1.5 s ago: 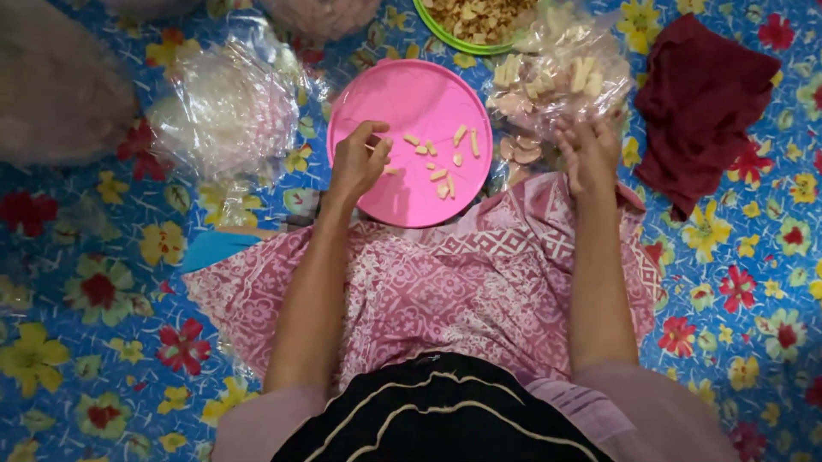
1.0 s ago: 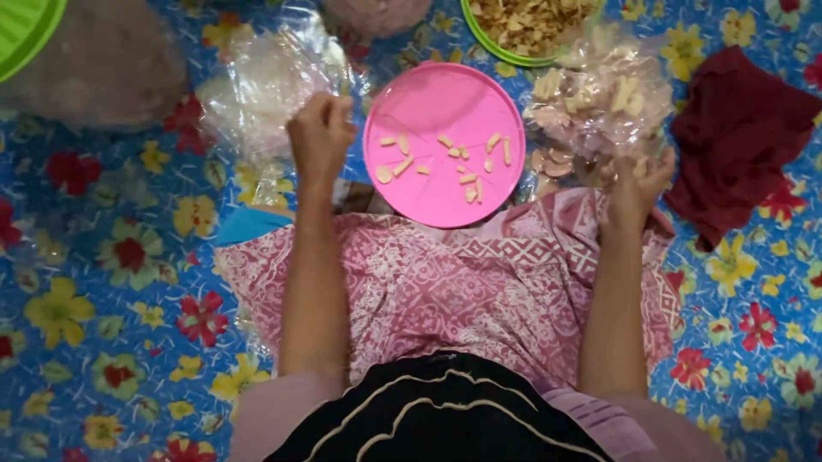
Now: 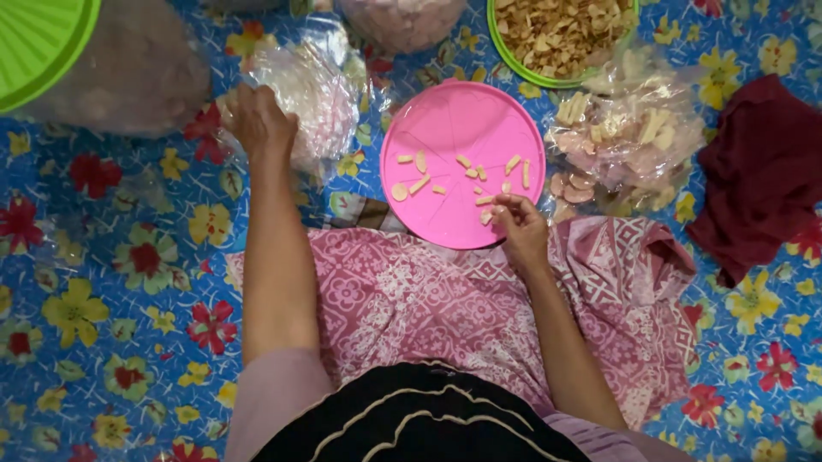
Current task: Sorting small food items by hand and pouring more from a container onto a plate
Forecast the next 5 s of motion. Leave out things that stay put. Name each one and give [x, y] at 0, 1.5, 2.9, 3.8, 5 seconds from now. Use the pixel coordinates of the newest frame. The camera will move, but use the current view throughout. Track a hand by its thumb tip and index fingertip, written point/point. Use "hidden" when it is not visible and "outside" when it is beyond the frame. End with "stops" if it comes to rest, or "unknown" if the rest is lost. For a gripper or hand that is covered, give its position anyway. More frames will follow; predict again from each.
small clear plastic bag: hidden hidden [467, 185] [489, 204] [485, 190]
left hand: [289, 118]/[271, 102] [263, 101]/[248, 93] [444, 165]/[443, 160] [404, 138]/[404, 139] [434, 164]/[437, 158]
right hand: [497, 208]/[497, 199] [493, 210]/[493, 200] [508, 206]/[505, 192] [506, 207]/[508, 202] [514, 202]/[516, 198]

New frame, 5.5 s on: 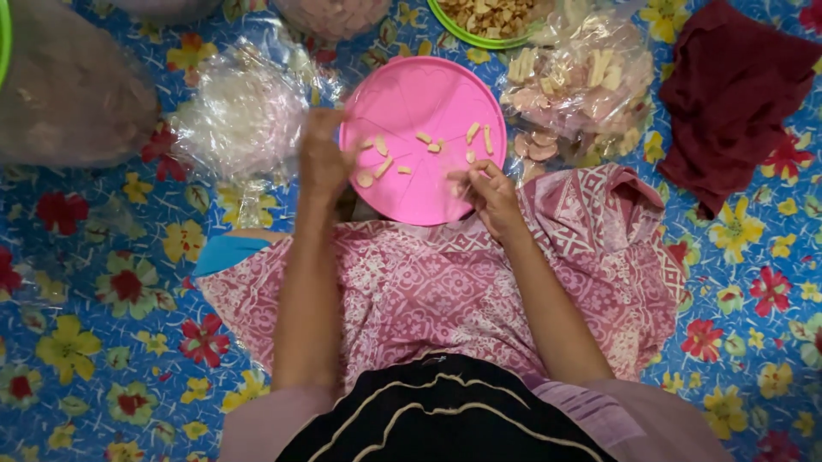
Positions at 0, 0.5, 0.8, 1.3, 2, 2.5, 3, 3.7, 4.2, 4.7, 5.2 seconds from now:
small clear plastic bag: [452, 182] [446, 183] [438, 178] [446, 183] [446, 180] [445, 171] [450, 179] [450, 175] [428, 155] [329, 106] [348, 118]
left hand: [362, 139]/[351, 117] [435, 176]/[435, 170] [432, 169]/[430, 160] [456, 185]/[446, 179] [442, 183]/[435, 182] [430, 171]/[433, 155] [443, 194]/[445, 169] [445, 193]/[448, 168] [419, 161]/[418, 150] [318, 110]/[315, 102] [345, 122]/[338, 112]
right hand: [472, 171]/[472, 169] [460, 183]/[454, 173] [452, 186]/[451, 180] [449, 191]/[449, 184] [456, 186]/[448, 189] [464, 195]/[454, 184] [458, 205]/[447, 187] [459, 198]/[446, 183] [448, 181]/[442, 169] [374, 155]/[366, 142] [372, 159]/[377, 155]

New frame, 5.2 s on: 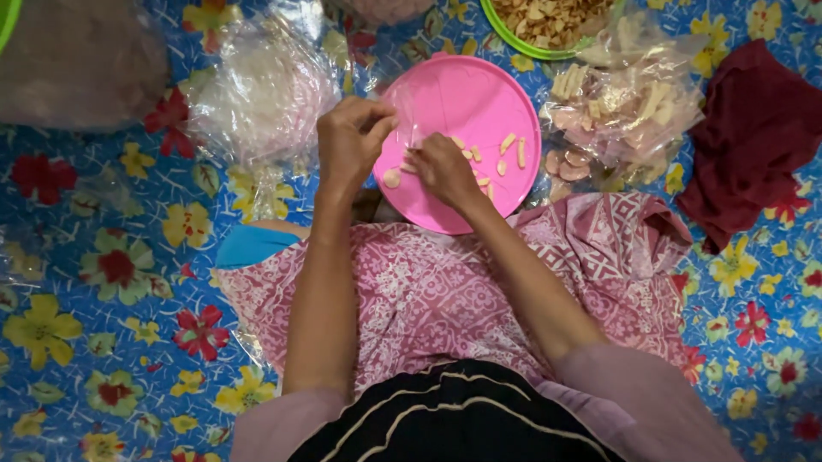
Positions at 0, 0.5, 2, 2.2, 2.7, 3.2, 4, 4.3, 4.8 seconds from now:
small clear plastic bag: [403, 118] [441, 155] [426, 131] [426, 138] [445, 159] [455, 154] [437, 138] [432, 130] [432, 138]
short pale snack stick: [411, 150] [454, 158] hidden hidden hidden hidden hidden hidden hidden
long pale snack stick: [408, 168] [408, 168] [408, 168] [408, 168] [408, 168] [408, 168] [408, 168] [408, 168] [447, 163]
left hand: [399, 122]/[395, 111] [436, 156]/[438, 146] [423, 137]/[421, 118] [421, 141]/[422, 124] [437, 162]/[443, 145] [455, 165]/[455, 142] [432, 146]/[440, 122] [438, 137]/[441, 107] [432, 140]/[443, 112]
right hand: [407, 158]/[413, 155] [465, 163]/[463, 152] [418, 167]/[430, 134] [439, 154]/[438, 147] [465, 159]/[469, 148] [456, 173]/[472, 150] [465, 152]/[473, 136] [429, 162]/[426, 166] [444, 170]/[444, 162]

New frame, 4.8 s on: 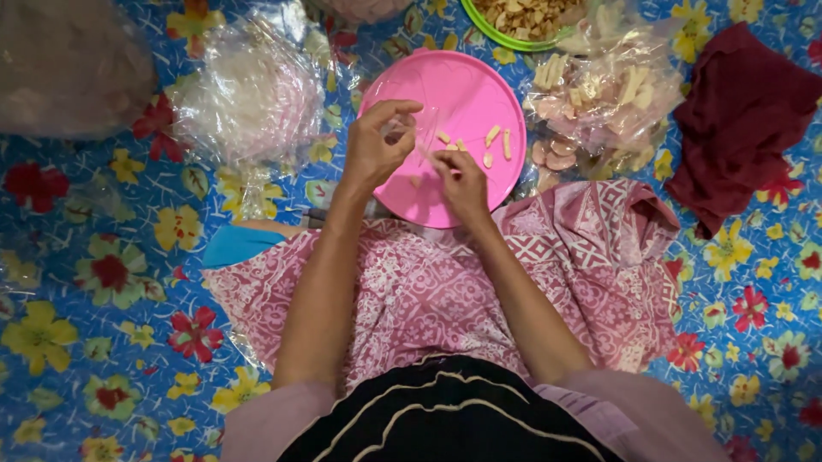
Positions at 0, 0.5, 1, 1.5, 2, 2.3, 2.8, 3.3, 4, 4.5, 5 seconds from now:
small clear plastic bag: [416, 133] [428, 146] [437, 153] [445, 151] [422, 135] [425, 142] [431, 158] [444, 170] [449, 175] [441, 166] [441, 170]
small pale snack piece: [461, 145] [461, 145] [461, 145] [461, 145] [461, 145] [466, 146] [465, 159] [462, 172] hidden hidden hidden
left hand: [416, 136]/[425, 107] [429, 150]/[438, 125] [442, 164]/[443, 121] [447, 160]/[445, 114] [425, 135]/[422, 99] [430, 146]/[429, 111] [436, 156]/[436, 126] [443, 176]/[447, 147] [457, 176]/[458, 153] [445, 168]/[447, 144] [441, 167]/[447, 146]
right hand: [432, 166]/[432, 159] [457, 166]/[456, 157] [449, 167]/[456, 152] [457, 163]/[462, 151] [494, 164]/[494, 154] [464, 159]/[466, 140] [464, 167]/[468, 153] [461, 179]/[466, 168] [461, 183]/[464, 169] [509, 148]/[500, 141] [487, 150]/[487, 145]

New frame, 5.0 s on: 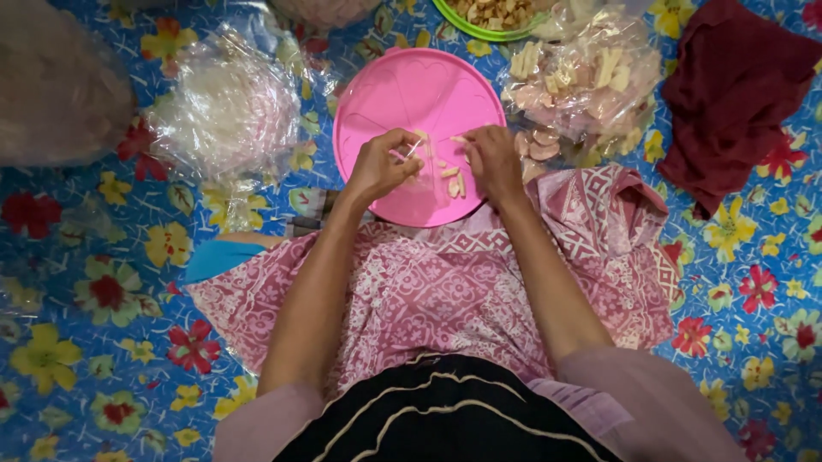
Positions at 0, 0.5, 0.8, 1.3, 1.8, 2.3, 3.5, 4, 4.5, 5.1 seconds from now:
small clear plastic bag: [417, 169] [422, 173] [426, 178] [428, 180] [411, 165] [417, 168] [429, 181] stops
pale snack stick: [459, 139] [441, 172] [438, 177] hidden hidden hidden hidden hidden hidden hidden
pale snack stick: [461, 185] hidden hidden hidden [464, 186] [449, 163] [436, 177] hidden hidden hidden
left hand: [417, 167]/[422, 145] [419, 170]/[424, 149] [426, 178]/[428, 154] [427, 180]/[430, 160] [414, 162]/[415, 143] [421, 166]/[423, 146] [431, 178]/[431, 158] [417, 182]/[420, 159] [429, 174]/[430, 165] [435, 181]/[435, 172]
right hand: [465, 146]/[465, 140] [447, 179]/[446, 166] [442, 183]/[444, 173] [436, 193]/[432, 182] [466, 180]/[468, 169] [455, 174]/[458, 161] [437, 188]/[441, 172] [449, 173]/[450, 171] [442, 180]/[444, 173] [440, 185]/[441, 179]

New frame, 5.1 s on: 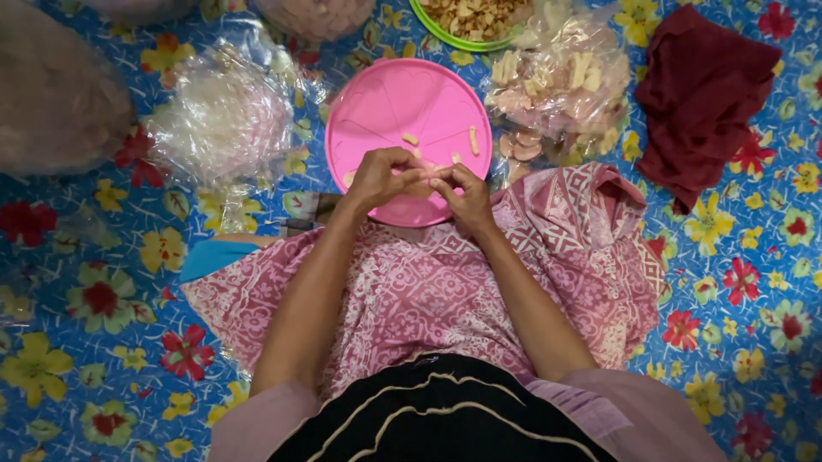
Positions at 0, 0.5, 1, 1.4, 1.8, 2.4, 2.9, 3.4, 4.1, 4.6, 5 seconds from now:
small clear plastic bag: [424, 181] [419, 178] [432, 164] [692, 75] [597, 105] hidden hidden hidden hidden hidden hidden
small clear plastic bag: hidden hidden hidden hidden hidden hidden hidden [265, 125] [430, 186] [446, 182] [446, 190]
small clear plastic bag: hidden hidden hidden hidden hidden hidden hidden hidden [414, 187] [324, 107] [348, 133]
left hand: [425, 178]/[424, 169] [417, 165]/[413, 170] [405, 130]/[410, 120] [403, 131]/[403, 120] [404, 136]/[403, 124] [265, 105]/[266, 92] [274, 145]/[259, 132] [280, 147]/[274, 138] [415, 181]/[417, 171] [318, 122]/[318, 108] [326, 120]/[321, 102]
right hand: [429, 182]/[431, 177] [434, 178]/[436, 177] [454, 170]/[452, 166] [712, 104]/[720, 101] [634, 127]/[632, 114] [474, 159]/[468, 153] [441, 177]/[439, 168] [443, 177]/[440, 169] [460, 168]/[446, 163] [457, 171]/[459, 170] [458, 171]/[459, 170]

